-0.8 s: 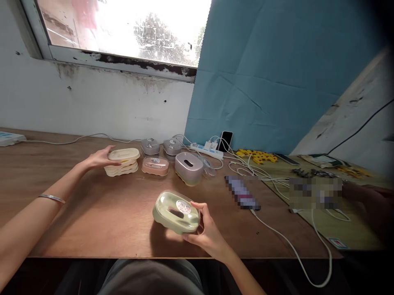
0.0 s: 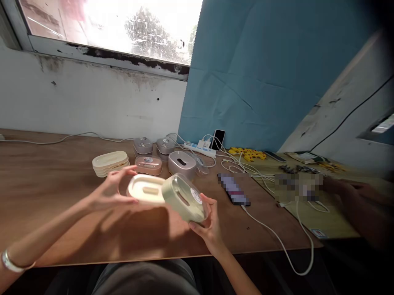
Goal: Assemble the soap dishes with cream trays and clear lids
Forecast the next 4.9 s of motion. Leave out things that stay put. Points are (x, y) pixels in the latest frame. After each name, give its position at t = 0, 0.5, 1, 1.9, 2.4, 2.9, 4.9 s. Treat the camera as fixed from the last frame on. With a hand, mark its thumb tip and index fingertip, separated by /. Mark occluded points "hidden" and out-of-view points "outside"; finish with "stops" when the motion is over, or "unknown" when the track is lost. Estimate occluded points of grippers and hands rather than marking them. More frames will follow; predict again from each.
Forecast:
green soap dish with clear lid: (184, 198) (167, 220) (168, 226) (170, 226) (169, 227) (170, 233) (147, 156)
cream tray: (147, 189) (164, 241) (167, 248) hidden hidden hidden hidden
left hand: (138, 197)/(136, 167) (147, 236)/(152, 197) (149, 244)/(159, 204) (155, 242)/(168, 205) (158, 247)/(161, 198) (162, 259)/(178, 211) (121, 158)/(112, 149)
right hand: (189, 222)/(199, 197) (179, 243)/(180, 208) (180, 257)/(182, 214) (183, 255)/(180, 213) (181, 259)/(178, 213) (173, 265)/(172, 211) (179, 170)/(194, 150)

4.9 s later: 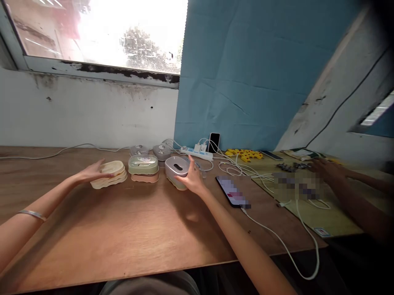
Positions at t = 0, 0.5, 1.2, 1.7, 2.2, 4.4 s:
purple soap dish: (177, 169) (163, 186) (146, 215) (141, 220) (144, 220) (142, 192)
cream tray: (110, 169) (130, 192) (147, 234) (142, 219) (145, 220) hidden
clear lid: (194, 168) (194, 168) (194, 168) (194, 168) hidden (142, 185)
purple soap dish: hidden (174, 172) (174, 172) (174, 172) (174, 172) (179, 164)
left hand: (115, 168)/(107, 159) (134, 201)/(130, 172) (142, 229)/(143, 196) (135, 234)/(143, 205) (135, 234)/(140, 199) unknown
right hand: (175, 176)/(188, 155) (171, 208)/(181, 171) (159, 236)/(154, 195) (156, 239)/(151, 198) unknown

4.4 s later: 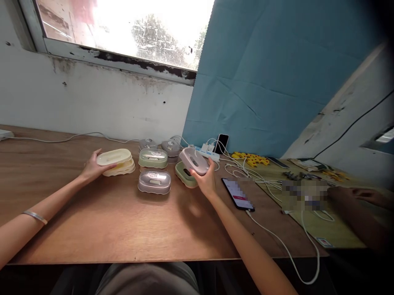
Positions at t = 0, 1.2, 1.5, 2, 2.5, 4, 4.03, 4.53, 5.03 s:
purple soap dish: (194, 161) (152, 225) (153, 226) (165, 226) (163, 225) (164, 236) (163, 236) (159, 236) (156, 179)
cream tray: hidden (151, 225) (152, 225) (164, 226) (162, 226) hidden hidden hidden hidden
clear lid: hidden (196, 163) (196, 163) (196, 161) (206, 152) (163, 227) (162, 226) (160, 225) (157, 172)
right hand: (191, 169)/(208, 156) (162, 254)/(159, 199) (168, 235)/(168, 190) (199, 160)/(201, 158) (211, 162)/(215, 155) (172, 265)/(166, 230) (171, 264)/(165, 230) (170, 261)/(164, 226) (163, 199)/(171, 164)

